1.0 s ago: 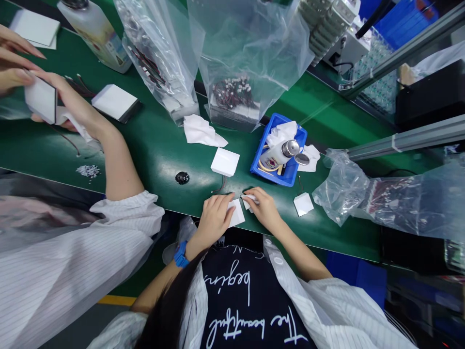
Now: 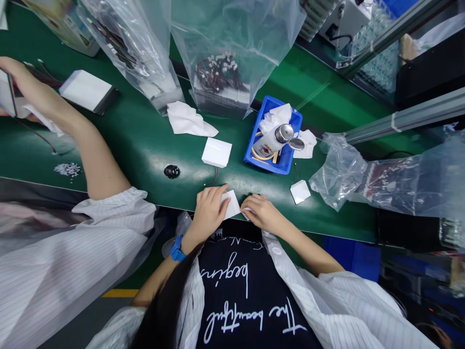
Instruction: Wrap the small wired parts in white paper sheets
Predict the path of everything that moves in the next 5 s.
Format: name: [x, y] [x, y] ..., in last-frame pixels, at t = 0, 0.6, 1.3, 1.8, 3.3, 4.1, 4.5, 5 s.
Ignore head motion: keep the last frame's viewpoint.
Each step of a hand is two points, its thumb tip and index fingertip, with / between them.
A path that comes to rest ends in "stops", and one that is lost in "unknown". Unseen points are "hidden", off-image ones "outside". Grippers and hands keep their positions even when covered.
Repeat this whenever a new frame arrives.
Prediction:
white square wired panel: [230, 205] [230, 205] [218, 152] [222, 149] stops
white square wired panel: [300, 192] [300, 192] [300, 192] [300, 192] [210, 201] stops
small folded white sheet: [246, 212] [257, 203] [259, 201] [255, 189] [254, 183] stops
left hand: [229, 199]/[229, 187] [232, 213]/[237, 196] [234, 162]/[220, 139] [234, 158]/[228, 140] [200, 204]/[212, 196] [201, 198]/[212, 188] [200, 197]/[211, 189] [195, 195]/[207, 189]
right hand: [244, 210]/[242, 212] [250, 200]/[250, 202] [255, 194]/[254, 196] [261, 195]/[258, 186] [207, 192]/[195, 176] [203, 191]/[190, 189] [202, 190]/[189, 186] [194, 190]/[183, 191]

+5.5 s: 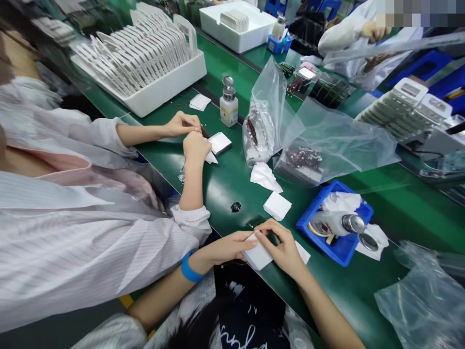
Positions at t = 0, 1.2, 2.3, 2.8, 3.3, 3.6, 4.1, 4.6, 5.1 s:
white square wired panel: [257, 252] [257, 245] [268, 226] [269, 237] [257, 248] [251, 249] [247, 241] stops
left hand: [260, 242]/[265, 246] [261, 235]/[260, 242] [264, 215]/[270, 220] [271, 227]/[271, 239] [260, 239]/[259, 250] [253, 239]/[254, 250] [249, 234]/[252, 244] stops
right hand: [258, 232]/[255, 233] [261, 235]/[253, 233] [272, 233]/[266, 230] [278, 231]/[271, 221] [260, 238]/[254, 234] [253, 237]/[248, 235] [250, 234]/[245, 232] [254, 233]/[248, 230] [255, 227]/[247, 225]

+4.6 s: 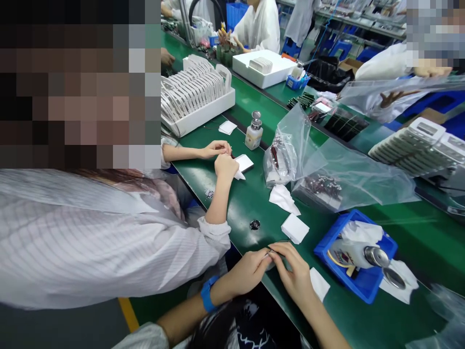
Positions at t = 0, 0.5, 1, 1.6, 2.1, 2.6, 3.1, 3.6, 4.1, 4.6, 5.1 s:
white square wired panel: [270, 260] [271, 258] [273, 261] [272, 257] [272, 255] [274, 253] [273, 249] [273, 253] [270, 257] [273, 250] [270, 250]
left hand: [271, 256]/[273, 267] [273, 253]/[272, 264] [273, 255]/[271, 264] [271, 251]/[270, 261] [273, 252]/[275, 258] [275, 249]/[277, 255] [273, 246]/[278, 250] [272, 252]/[280, 255] [267, 254]/[278, 252] [272, 252]/[283, 245] [268, 251]/[280, 245]
right hand: [274, 254]/[270, 250] [278, 248]/[272, 245] [280, 252]/[272, 248] [280, 249]/[271, 243] [278, 250]/[271, 245] [281, 247]/[274, 243] [279, 246]/[276, 241] [278, 250]/[276, 251] [272, 253]/[271, 253] [277, 248]/[276, 249] [275, 246]/[273, 248]

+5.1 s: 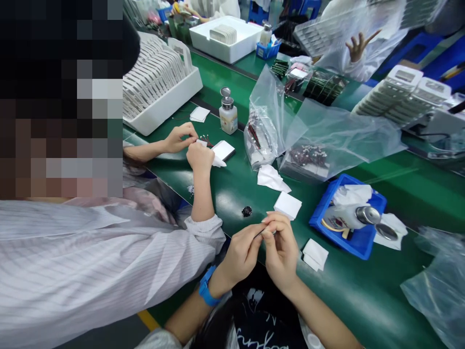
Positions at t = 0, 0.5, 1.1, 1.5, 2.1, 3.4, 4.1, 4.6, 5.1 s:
white square wired panel: [262, 234] [262, 231] [257, 230] [252, 224] [240, 220] [242, 246] [246, 246] [243, 248] [244, 254]
left hand: [261, 235]/[272, 226] [256, 234]/[266, 223] [251, 233]/[262, 224] [248, 225]/[255, 218] [235, 216]/[239, 219] [233, 236]/[244, 226] [240, 234]/[251, 231] [235, 238]/[247, 234] [237, 243]/[249, 240]
right hand: [267, 229]/[264, 232] [263, 235]/[267, 230] [256, 228]/[255, 231] [271, 214]/[270, 218] [309, 208]/[307, 210] [252, 224]/[252, 223] [252, 234]/[252, 230] [257, 233]/[256, 221] [249, 228]/[249, 233]

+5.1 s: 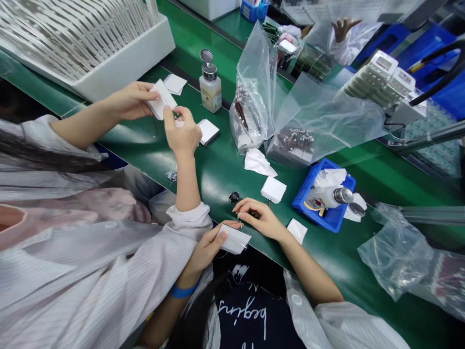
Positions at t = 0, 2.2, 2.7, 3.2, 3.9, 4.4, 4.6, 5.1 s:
white square wired panel: [233, 239] hidden [228, 214] [230, 220] [236, 231] [263, 236] [267, 236] [274, 241]
right hand: [239, 215]/[238, 219] [238, 201]/[233, 193] [242, 197]/[236, 194] [232, 199]/[234, 195] [261, 216]/[257, 218] [308, 230]/[305, 230] [295, 227]/[295, 220] [296, 232]/[294, 233]

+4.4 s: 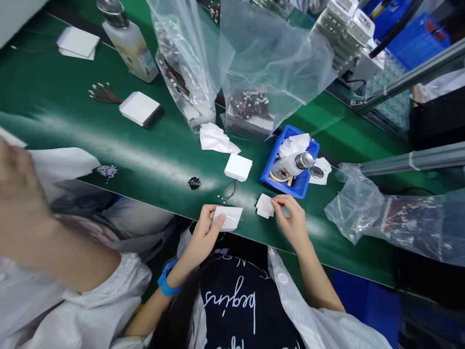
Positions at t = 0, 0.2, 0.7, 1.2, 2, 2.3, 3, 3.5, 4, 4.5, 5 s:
white square wired panel: [227, 218] [233, 217] [244, 220] stops
small folded white sheet: [265, 206] [263, 205] [269, 211] [259, 217] [254, 216] [255, 215] [257, 228] [254, 217] [258, 234] [261, 229] [266, 226]
left hand: [223, 214]/[222, 210] [236, 216]/[238, 214] [244, 217]/[244, 207] stops
right hand: [274, 203]/[271, 202] [263, 201]/[263, 194] [263, 206]/[263, 207] [257, 213]/[250, 212] [250, 213]/[250, 215] [250, 212]/[248, 214] [251, 218]/[249, 220] [252, 219]/[250, 220] [257, 228]/[255, 229] [257, 223]/[257, 225] [261, 220]/[260, 223]

